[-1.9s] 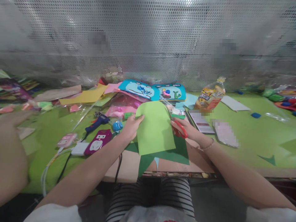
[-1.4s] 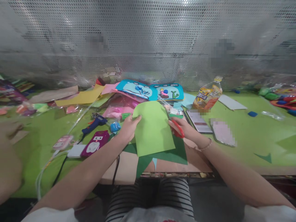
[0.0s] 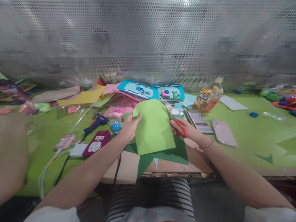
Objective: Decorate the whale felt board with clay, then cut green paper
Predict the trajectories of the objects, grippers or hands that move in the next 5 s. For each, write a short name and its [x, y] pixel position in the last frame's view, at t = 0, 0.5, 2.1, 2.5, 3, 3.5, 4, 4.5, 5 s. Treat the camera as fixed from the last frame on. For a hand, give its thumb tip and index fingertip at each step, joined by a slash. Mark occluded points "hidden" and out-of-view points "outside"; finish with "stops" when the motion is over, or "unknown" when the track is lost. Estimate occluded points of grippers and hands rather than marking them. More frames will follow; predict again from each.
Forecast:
light green paper sheet: [154, 127] [154, 127] [152, 129] [153, 133] [153, 136] [151, 143] [151, 144] [150, 144] [153, 138]
red-handled scissors: [176, 124] [176, 124] [177, 122] [177, 122] [180, 122] [179, 127] [180, 127] [181, 128] [179, 125]
right hand: [170, 121]/[174, 129] [170, 121]/[175, 128] [170, 127]/[171, 124] [170, 125]/[171, 122] [173, 122]/[172, 121] [172, 128]/[176, 130] [172, 129]/[177, 131] [174, 129]/[173, 130] [172, 125]/[178, 128]

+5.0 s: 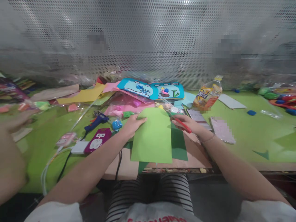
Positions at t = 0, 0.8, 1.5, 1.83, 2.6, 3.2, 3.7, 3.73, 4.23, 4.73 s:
light green paper sheet: [153, 136] [153, 137] [151, 138] [153, 133] [157, 117] [168, 151] [158, 117] [156, 115] [146, 104] [152, 108]
red-handled scissors: [179, 122] [178, 123] [180, 124] [181, 117] [184, 114] [178, 119] [187, 111] [187, 111] [180, 129] [176, 136]
left hand: [149, 119]/[148, 117] [149, 119]/[148, 118] [148, 120]/[147, 118] [147, 118]/[147, 115] [135, 108]/[142, 107] [159, 136]/[160, 135] [150, 119]/[148, 117] [148, 117]/[147, 114] [140, 109]/[139, 106] [146, 115]/[143, 110]
right hand: [171, 123]/[178, 126] [171, 123]/[178, 126] [172, 125]/[173, 127] [174, 116]/[176, 120] [177, 117]/[177, 113] [171, 123]/[169, 119] [179, 110]/[179, 110] [179, 110]/[179, 110] [175, 134]/[171, 129] [172, 142]/[169, 137]

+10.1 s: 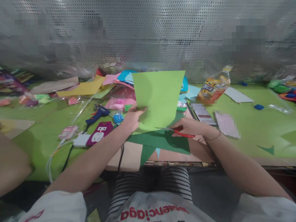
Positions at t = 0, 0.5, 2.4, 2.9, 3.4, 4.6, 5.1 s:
light green paper sheet: [158, 98] [159, 100] [160, 99] [162, 101] [162, 101] [151, 98] [149, 93]
red-handled scissors: [178, 132] [178, 133] hidden [174, 133] [174, 133] [175, 128] [177, 113]
left hand: [149, 108]/[146, 100] [150, 109]/[147, 100] [151, 108]/[147, 99] [152, 109]/[149, 100] [152, 109]/[149, 100] [144, 103]/[140, 99] [149, 108]/[145, 104]

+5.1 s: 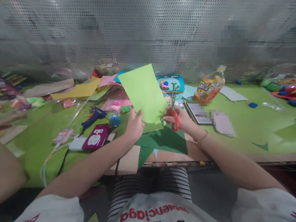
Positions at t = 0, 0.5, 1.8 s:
light green paper sheet: [145, 94] [139, 99] [132, 98]
left hand: [145, 110]/[141, 106] [160, 120]/[158, 118] [156, 118]/[158, 129]

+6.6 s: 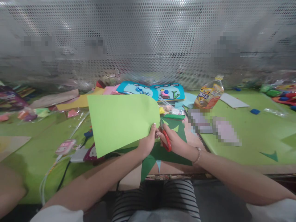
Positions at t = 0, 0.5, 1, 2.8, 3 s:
light green paper sheet: hidden [122, 121] [127, 120] stops
red-handled scissors: [164, 135] [165, 135] [167, 133] [168, 130] [168, 128]
right hand: [157, 136]/[161, 135] [159, 133]/[162, 135] [159, 131]/[164, 133] [160, 130]/[165, 131] [162, 127]/[166, 129]

